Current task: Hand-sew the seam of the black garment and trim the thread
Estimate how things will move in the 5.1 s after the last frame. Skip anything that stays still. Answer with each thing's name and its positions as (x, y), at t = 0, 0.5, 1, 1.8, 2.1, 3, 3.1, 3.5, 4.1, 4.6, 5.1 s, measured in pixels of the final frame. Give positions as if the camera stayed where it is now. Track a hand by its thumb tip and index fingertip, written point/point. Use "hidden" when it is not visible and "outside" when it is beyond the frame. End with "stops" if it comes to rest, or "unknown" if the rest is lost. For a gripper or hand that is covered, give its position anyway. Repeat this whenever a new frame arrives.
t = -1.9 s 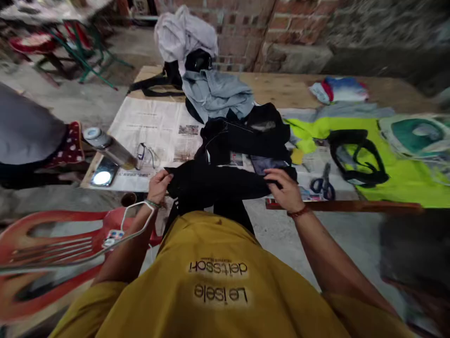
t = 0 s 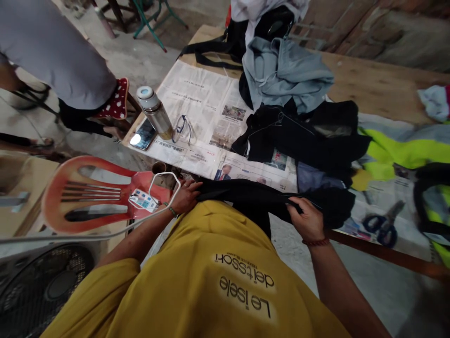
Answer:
black garment with white stripes: (271, 198) (266, 198) (287, 209) (285, 210) (285, 211) (263, 197) (268, 201) (265, 204) (277, 197) (264, 187) (260, 186)
left hand: (195, 199)/(201, 196) (200, 175)/(205, 174) (220, 190)/(225, 191) (220, 193)/(221, 177) (220, 196)/(224, 181) (203, 173)/(198, 157) (206, 184)/(205, 168) (197, 203)/(200, 198) (195, 188)/(197, 179) (201, 169)/(199, 158) (196, 167)/(193, 155)
right hand: (288, 203)/(285, 200) (286, 205)/(283, 192) (229, 196)/(231, 178) (222, 200)/(224, 204) (222, 198)/(231, 206) (301, 209)/(293, 207) (293, 206)/(284, 202) (299, 203)/(294, 193) (349, 183)/(344, 181) (301, 183)/(291, 182) (279, 192)/(272, 189)

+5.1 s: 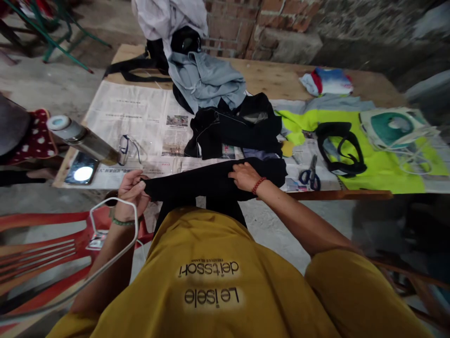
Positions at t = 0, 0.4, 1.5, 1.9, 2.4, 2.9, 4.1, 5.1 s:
black garment with white stripes: (214, 179) (209, 180) (209, 183) (214, 169) (215, 168) (214, 168) (223, 167) (223, 168)
left hand: (145, 183)/(139, 172) (144, 178)/(137, 167) (134, 177)/(128, 162) (165, 152)/(164, 146) (166, 150)/(166, 145) (166, 150)/(163, 139) (209, 172)/(215, 164) (230, 185)/(235, 173)
right hand: (234, 179)/(229, 178) (253, 173)/(252, 173) (279, 164)/(277, 165) (241, 145)/(242, 147) (239, 148)/(239, 149) (237, 150)/(236, 150) (246, 184)/(242, 181) (230, 191)/(229, 193)

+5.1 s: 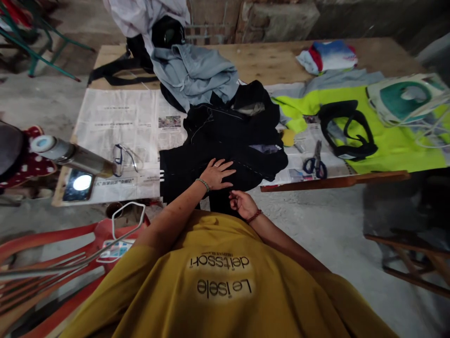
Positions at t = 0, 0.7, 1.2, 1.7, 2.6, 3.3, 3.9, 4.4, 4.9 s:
blue-handled scissors: (315, 162) (315, 162) (315, 162) (315, 162) (315, 162) (315, 162) (315, 162) (315, 162) (316, 174)
right hand: (231, 191)/(231, 193) (232, 194)/(236, 195) (238, 197)/(243, 197) (239, 197)/(238, 197) (249, 191)/(253, 199) (235, 195)/(233, 195) (236, 191)/(232, 188) (314, 164)/(314, 163) (314, 168)/(317, 170)

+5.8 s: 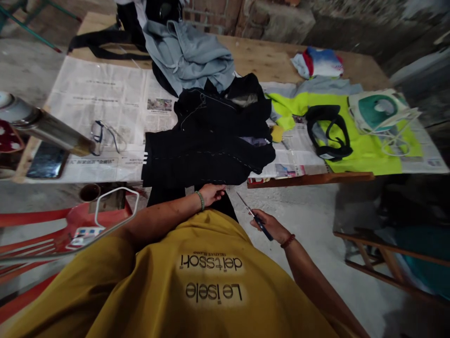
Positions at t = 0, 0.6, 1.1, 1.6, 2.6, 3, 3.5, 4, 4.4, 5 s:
blue-handled scissors: (255, 217) (248, 199) (245, 208) (291, 168) (280, 165) stops
left hand: (226, 186)/(224, 187) (224, 186)/(222, 187) (227, 188)/(224, 189) (224, 187)/(224, 188) (219, 190)/(221, 191) (218, 181)/(221, 180) (217, 182)/(221, 182) (216, 183)/(222, 181) (215, 183)/(217, 183) (220, 183)/(220, 182)
right hand: (249, 221)/(248, 214) (253, 193)/(238, 197) (243, 215)/(241, 206) (280, 171)/(288, 169) (226, 188)/(226, 191) (226, 183)/(226, 185) (221, 185)/(225, 188) (223, 186)/(225, 188) (224, 187)/(226, 189) (224, 187)/(229, 190)

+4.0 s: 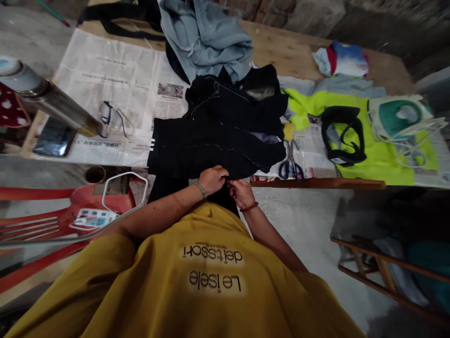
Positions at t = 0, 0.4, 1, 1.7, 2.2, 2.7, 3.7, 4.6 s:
left hand: (222, 177)/(228, 176) (221, 177)/(224, 177) (226, 177)/(226, 177) (223, 167)/(225, 171) (223, 174)/(224, 177) (228, 178)/(227, 178) (230, 178)/(228, 179) (228, 184)/(227, 183)
right hand: (230, 181)/(231, 183) (231, 182)/(232, 184) (230, 181)/(235, 185) (235, 179)/(237, 178) (232, 172)/(229, 172) (231, 177)/(227, 177) (235, 175)/(231, 173) (229, 177)/(227, 179)

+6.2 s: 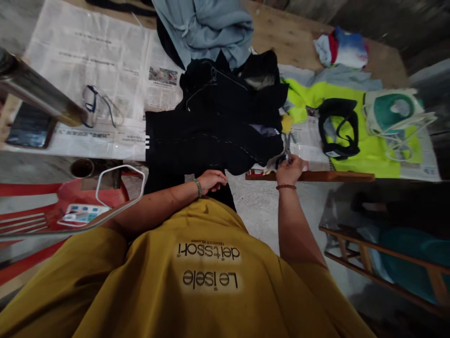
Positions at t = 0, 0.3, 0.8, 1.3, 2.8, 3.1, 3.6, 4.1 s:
blue-handled scissors: (287, 152) (288, 155) (280, 187) (247, 209) (306, 151) stops
left hand: (226, 183)/(227, 181) (224, 182)/(225, 180) (223, 184)/(223, 182) (223, 184)/(223, 184) (224, 190)/(225, 192) (227, 189)/(226, 191) (225, 190)/(222, 194) (211, 173)/(217, 158)
right hand: (284, 162)/(285, 155) (285, 164)/(290, 160) (270, 189)/(272, 185) (242, 212)/(239, 207) unknown

